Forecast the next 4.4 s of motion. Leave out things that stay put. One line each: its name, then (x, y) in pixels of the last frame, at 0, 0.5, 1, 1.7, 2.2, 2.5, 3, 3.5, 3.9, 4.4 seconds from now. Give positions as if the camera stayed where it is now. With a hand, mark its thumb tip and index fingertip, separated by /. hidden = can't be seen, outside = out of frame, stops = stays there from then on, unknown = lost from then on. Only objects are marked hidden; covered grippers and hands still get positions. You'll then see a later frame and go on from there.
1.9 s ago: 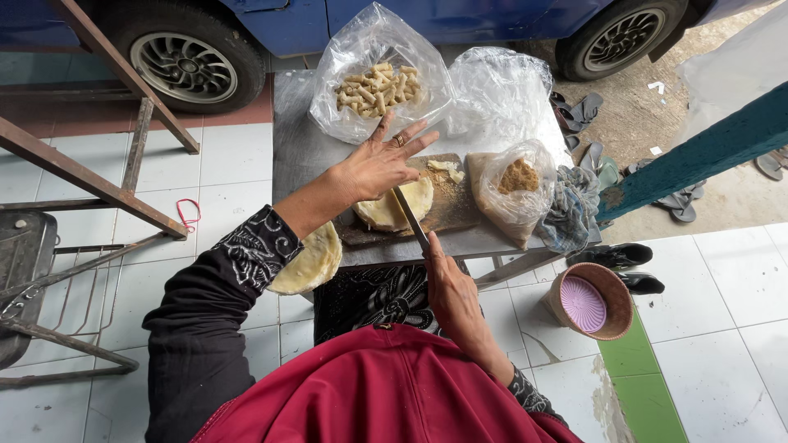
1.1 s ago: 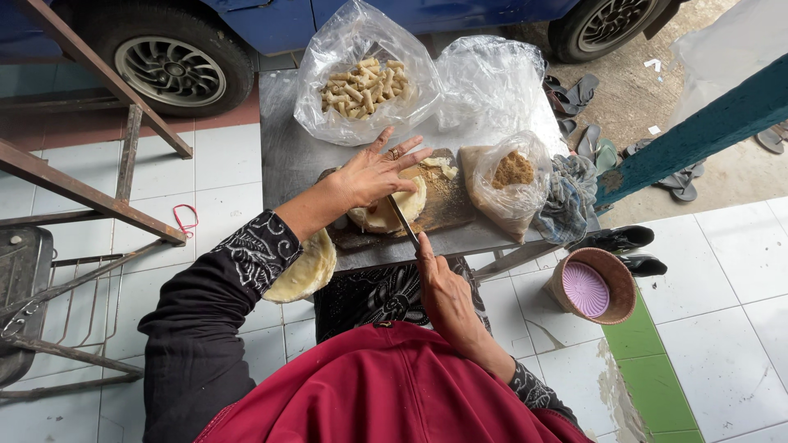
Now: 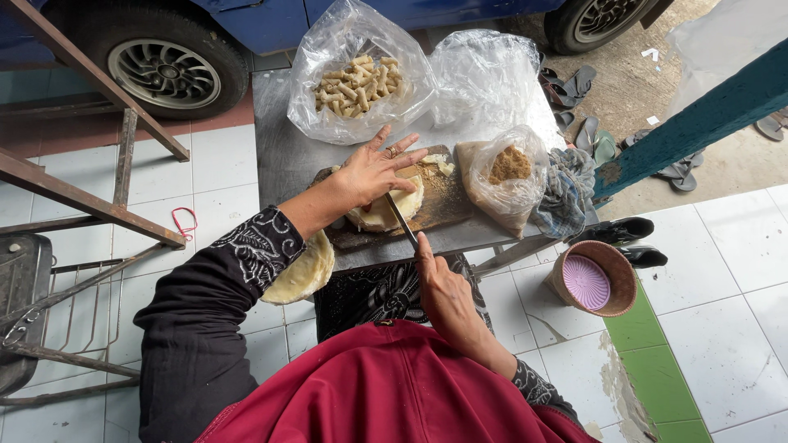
knife with wooden handle: (410, 235) (410, 234) (407, 228) (404, 227) (414, 243) (416, 244) (426, 244) (605, 194) (588, 179) (569, 161)
left hand: (368, 200)/(415, 192) (367, 207)/(414, 194) (373, 201)/(417, 196) (401, 190)/(406, 186) (404, 188)/(408, 187) (399, 190)/(409, 191) (391, 189)/(412, 188) (377, 202)/(405, 187) (374, 241)/(406, 199) (25, 306)/(40, 242)
right hand: (431, 277)/(427, 233) (432, 273)/(425, 232) (425, 262)/(421, 225) (420, 257)/(414, 220) (436, 281)/(432, 243) (429, 273)/(428, 239) (445, 283)/(438, 245) (604, 246)/(608, 232) (544, 172)/(551, 165) (549, 167)/(568, 143)

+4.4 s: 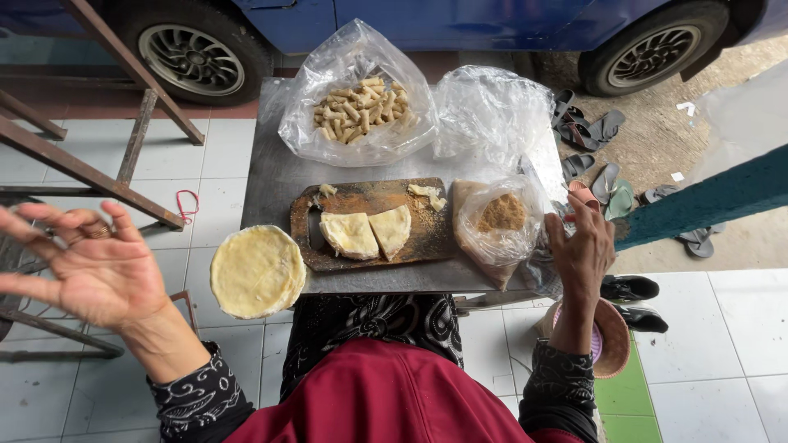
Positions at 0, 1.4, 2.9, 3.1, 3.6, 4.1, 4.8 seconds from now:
cut stack of pastry wrapper wedges: (367, 233) (372, 229) (385, 261) (413, 284) (434, 268) (493, 138) (490, 143)
left hand: outside/(11, 220) (346, 227)/(332, 210) (377, 262)/(381, 246) (391, 261)/(388, 243) (411, 286)/(415, 248) (36, 284)/(15, 242) (29, 300)/(12, 256)
right hand: (551, 217)/(575, 197) (393, 229)/(385, 201) (401, 285)/(392, 252) (451, 329)/(432, 296) (467, 277)/(450, 253) (492, 121)/(491, 106) (546, 135)/(544, 115)

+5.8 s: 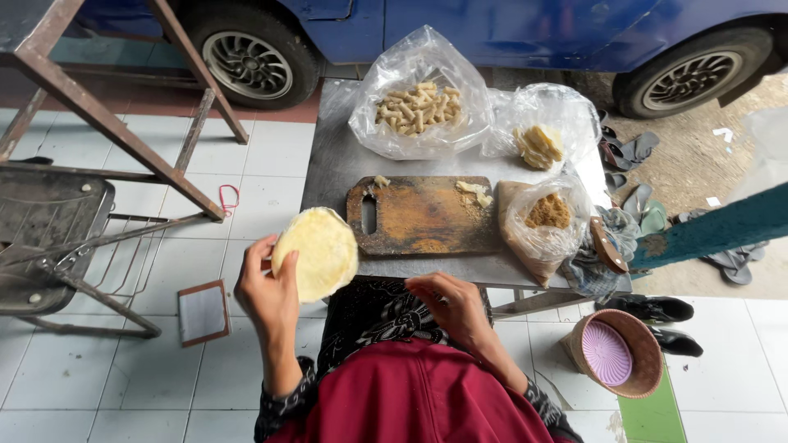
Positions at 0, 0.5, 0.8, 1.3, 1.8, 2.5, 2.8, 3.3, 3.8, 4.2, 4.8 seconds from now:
stack of round pastry wrappers: (315, 255) (401, 259) (407, 259) (407, 269) (396, 261) (405, 275) (409, 284) (406, 283) (366, 272) (247, 280) (260, 283)
thin round pastry wrapper: hidden hidden hidden hidden hidden (420, 285) (420, 288) (414, 300) (416, 294) (499, 265) (408, 218)
left hand: (294, 252)/(273, 238) (292, 262)/(369, 242) (358, 243)/(404, 232) (382, 287)/(409, 270) (362, 273)/(405, 254) (399, 300)/(417, 264) (392, 278)/(400, 264) (405, 295)/(405, 274) (334, 281)/(353, 267) (201, 306)/(212, 279) (215, 300)/(228, 279)
right hand: (412, 295)/(408, 279) (421, 270)/(433, 215) (418, 255)/(435, 212) (402, 316)/(408, 296) (405, 296)/(405, 290) (437, 272)/(435, 276) (426, 281)/(439, 273) (409, 292)/(423, 285) (442, 271)/(432, 271) (537, 245)/(517, 241) (421, 256)/(410, 245)

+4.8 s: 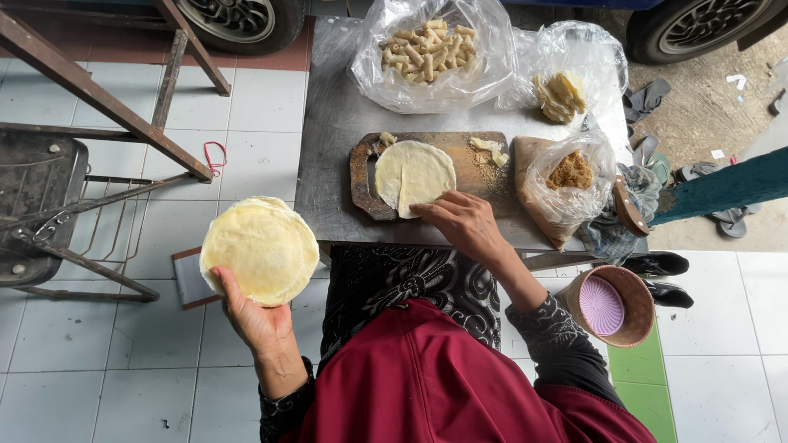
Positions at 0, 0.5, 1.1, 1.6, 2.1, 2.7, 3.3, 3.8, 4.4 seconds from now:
stack of round pastry wrappers: (260, 251) (311, 228) (328, 208) (321, 208) (321, 208) (321, 208) (328, 207) (365, 225) (378, 228)
thin round pastry wrapper: (415, 178) (412, 180) (426, 180) (429, 179) (436, 177) (435, 178) (430, 183) stops
left hand: (214, 270)/(224, 246) (281, 220)/(288, 216) (331, 187)/(310, 155) (409, 209)/(418, 199) (406, 206)/(406, 210) (402, 206)/(413, 198) (294, 193)/(292, 214) (350, 233)/(350, 222) (374, 243)/(365, 225)
right hand: (428, 219)/(416, 208) (439, 196)/(446, 176) (458, 179)/(464, 165) (461, 173)/(467, 159) (472, 165)/(475, 155) (465, 178)/(468, 165) (371, 252)/(354, 223) (370, 264)/(376, 214) (410, 225)/(404, 222)

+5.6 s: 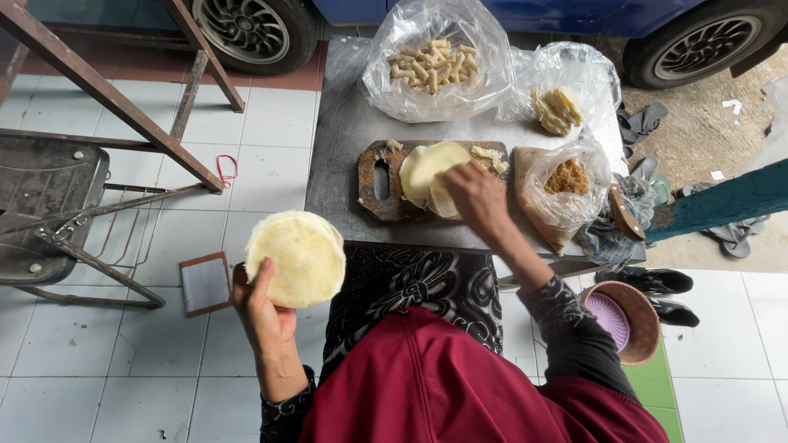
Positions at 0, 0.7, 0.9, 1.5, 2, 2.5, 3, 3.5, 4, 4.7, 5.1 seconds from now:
stack of round pastry wrappers: (295, 258) (350, 248) (376, 227) (400, 234) (395, 237) (393, 246) (384, 252) (308, 248) (322, 215) (321, 210) (321, 218)
thin round pastry wrapper: hidden hidden hidden hidden hidden (411, 254) (403, 260) (479, 259) (438, 167) stops
left hand: (268, 264)/(256, 252) (313, 246)/(312, 234) (351, 233)/(345, 222) (384, 255)/(385, 251) (391, 262)/(385, 250) (391, 267)/(382, 259) (374, 254)/(379, 237) (276, 251)/(275, 237) (311, 205)/(286, 184) (341, 214)/(329, 196) (417, 198)/(422, 183)
right hand: (447, 176)/(441, 174) (443, 223)/(427, 205) (418, 246)/(426, 219) (399, 272)/(407, 253) (411, 260)/(408, 254) (418, 252)/(413, 242) (408, 254)/(411, 241) (501, 245)/(481, 234) (437, 184)/(432, 180) (441, 208)/(436, 200) (444, 197)/(443, 190)

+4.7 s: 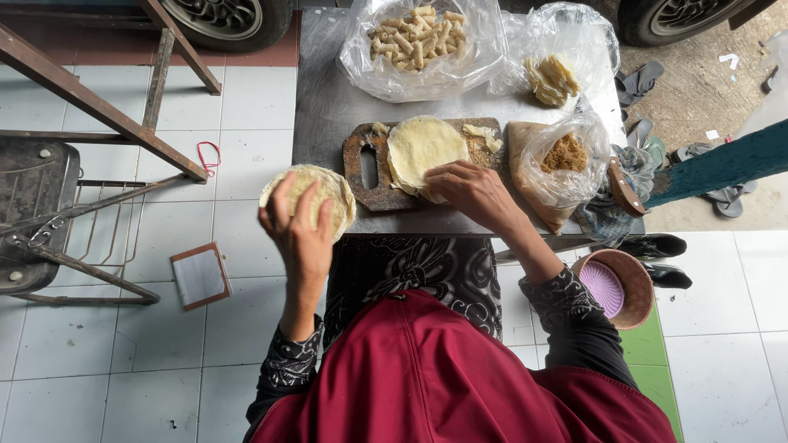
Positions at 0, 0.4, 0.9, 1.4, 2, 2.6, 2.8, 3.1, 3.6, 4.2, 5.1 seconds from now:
small clear bag of wrapper pieces: hidden hidden hidden hidden hidden hidden (57, 315) (235, 252) (322, 210) (326, 108) (316, 98)
left hand: (331, 202)/(317, 184) (409, 181)/(414, 164) (408, 192)/(412, 177) (325, 233)/(354, 217) (227, 218)/(226, 202) (280, 183)/(276, 170) (213, 228)/(239, 216) (182, 294)/(242, 302) (264, 200)/(262, 193) (293, 114)/(314, 107) (297, 40)/(313, 50)
right hand: (435, 190)/(429, 182) (436, 178)/(436, 171) (435, 198)/(427, 186) (456, 178)/(388, 181) (432, 158)/(377, 144) (361, 174)/(303, 176) (330, 189)/(262, 197) (324, 193)/(245, 215) (363, 175)/(323, 174) (350, 86)/(332, 71) (357, 77)/(331, 62)

